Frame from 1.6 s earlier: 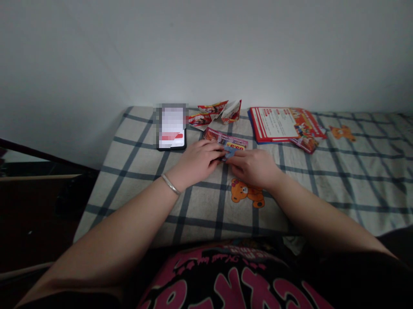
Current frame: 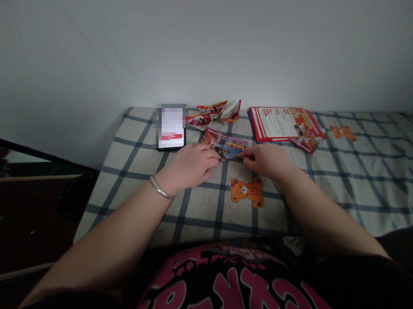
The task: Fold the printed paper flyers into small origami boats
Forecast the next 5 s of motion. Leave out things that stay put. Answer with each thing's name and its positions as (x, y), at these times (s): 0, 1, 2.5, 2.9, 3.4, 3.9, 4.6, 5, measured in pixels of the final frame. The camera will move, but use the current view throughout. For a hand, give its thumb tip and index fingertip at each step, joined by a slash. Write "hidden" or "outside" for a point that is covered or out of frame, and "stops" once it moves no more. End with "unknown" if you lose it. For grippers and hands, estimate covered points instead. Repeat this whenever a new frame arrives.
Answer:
partly folded blue and red flyer: (226, 146) (225, 145) (224, 146) (223, 151) (223, 139) (222, 151) (222, 156) (221, 156)
left hand: (212, 168)/(218, 167) (220, 166)/(226, 158) (215, 160)/(215, 162) (222, 160)/(222, 161) (207, 146)/(205, 133) (211, 156)/(218, 153) (215, 160)/(218, 147) (216, 165)/(218, 147)
right hand: (245, 158)/(239, 156) (248, 148)/(243, 145) (234, 155)/(232, 152) (230, 163)/(230, 160) (229, 157)/(228, 153) (240, 144)/(235, 142) (242, 152)/(232, 150) (233, 170)/(226, 169)

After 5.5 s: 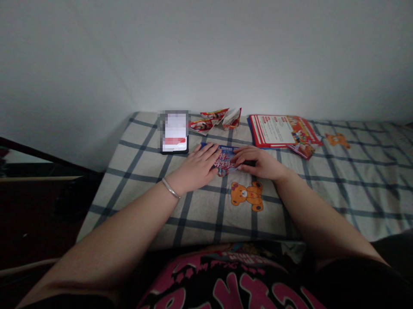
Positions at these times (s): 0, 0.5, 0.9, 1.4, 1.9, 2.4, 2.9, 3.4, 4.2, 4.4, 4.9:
left hand: (217, 169)/(221, 152) (219, 170)/(224, 154) (224, 171)/(224, 152) (224, 171)/(223, 152) (223, 172)/(223, 153) (220, 173)/(221, 156) (221, 170)/(221, 155) (223, 172)/(223, 156) stops
right hand: (237, 169)/(234, 169) (230, 160)/(229, 162) (229, 160)/(231, 161) (230, 160)/(233, 160) (230, 159)/(235, 160) (230, 158)/(234, 159) (229, 158)/(233, 159) (229, 159)/(233, 159) (232, 174)/(225, 176) (232, 175)/(225, 177) (234, 174)/(230, 175)

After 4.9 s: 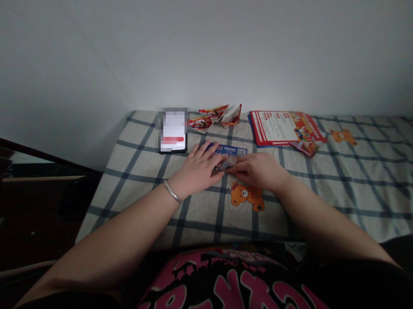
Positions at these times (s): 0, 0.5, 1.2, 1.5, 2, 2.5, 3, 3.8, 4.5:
partly folded blue and red flyer: (224, 158) (224, 158) (224, 159) (223, 158) (223, 155) (224, 155) (225, 155) (222, 148) (224, 151)
left hand: (221, 173)/(223, 158) (221, 173)/(223, 160) (219, 174)/(223, 159) (218, 175)/(223, 158) (222, 169)/(222, 165) (224, 162)/(223, 162) (226, 165)/(223, 169) (211, 152)/(211, 154) (212, 157)/(214, 158)
right hand: (235, 173)/(230, 174) (248, 164)/(244, 164) (245, 160)/(241, 159) (233, 168)/(229, 166) (236, 160)/(235, 161) (232, 160)/(230, 163) (231, 165)/(229, 168) (251, 148)/(250, 151) (236, 159)/(232, 157)

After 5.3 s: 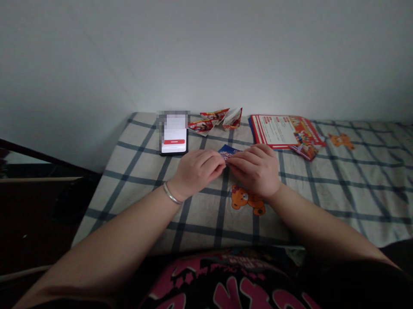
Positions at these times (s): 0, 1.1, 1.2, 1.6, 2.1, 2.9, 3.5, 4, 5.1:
partly folded blue and red flyer: (226, 154) (228, 153) (228, 153) (231, 157) (233, 160) (231, 160) (226, 158) (225, 162) (220, 162)
left hand: (223, 163)/(221, 165) (220, 164)/(220, 165) (215, 162)/(216, 163) (213, 162)/(214, 161) (220, 172)/(228, 171) (216, 163)/(222, 162) (218, 172)/(225, 160) (212, 168)/(222, 165) (220, 175)/(219, 160)
right hand: (230, 165)/(227, 163) (233, 165)/(230, 162) (236, 164)/(232, 160) (233, 173)/(232, 171) (242, 153)/(236, 143) (244, 156)/(231, 148) (243, 158)/(231, 139) (231, 180)/(225, 151) (228, 174)/(223, 168)

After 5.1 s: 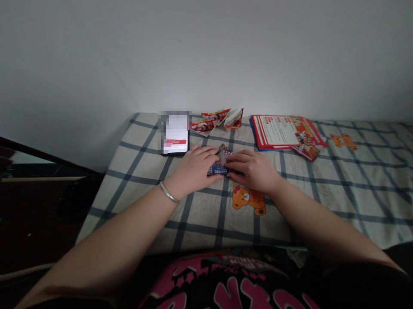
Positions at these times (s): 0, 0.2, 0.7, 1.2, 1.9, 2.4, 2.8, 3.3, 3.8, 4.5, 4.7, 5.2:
left hand: (221, 175)/(220, 160) (221, 175)/(219, 162) (218, 167)/(219, 165) (220, 169)/(215, 169) (216, 164)/(213, 165) (215, 164)/(212, 163) (215, 163)/(214, 159) (213, 165)/(219, 160) (204, 164)/(212, 162) (217, 173)/(224, 171) (217, 171)/(227, 168) (221, 174)/(231, 168)
right hand: (229, 174)/(224, 168) (229, 174)/(224, 168) (233, 168)/(229, 167) (234, 166)/(234, 168) (232, 163)/(232, 164) (233, 163)/(231, 162) (224, 166)/(225, 157) (224, 165)/(227, 158) (229, 160)/(228, 159) (239, 160)/(234, 158) (241, 165)/(236, 157) (239, 165)/(237, 157)

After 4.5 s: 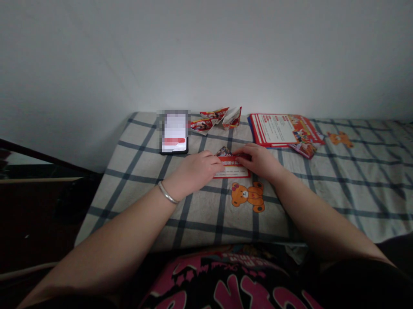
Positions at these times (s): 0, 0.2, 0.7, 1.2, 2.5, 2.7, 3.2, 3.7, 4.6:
left hand: (216, 171)/(223, 169) (216, 169)/(226, 166) (220, 173)/(230, 167) (215, 171)/(223, 169) (201, 167)/(201, 171) (217, 170)/(222, 166) (223, 181)/(226, 162) (224, 183)/(226, 160) (223, 168)/(228, 167)
right hand: (238, 158)/(233, 156) (240, 163)/(235, 155) (237, 164)/(236, 156) (242, 164)/(238, 157) (247, 161)/(241, 158) (240, 163)/(241, 157) (238, 159)/(243, 164) (236, 156)/(241, 160) (234, 165)/(229, 160)

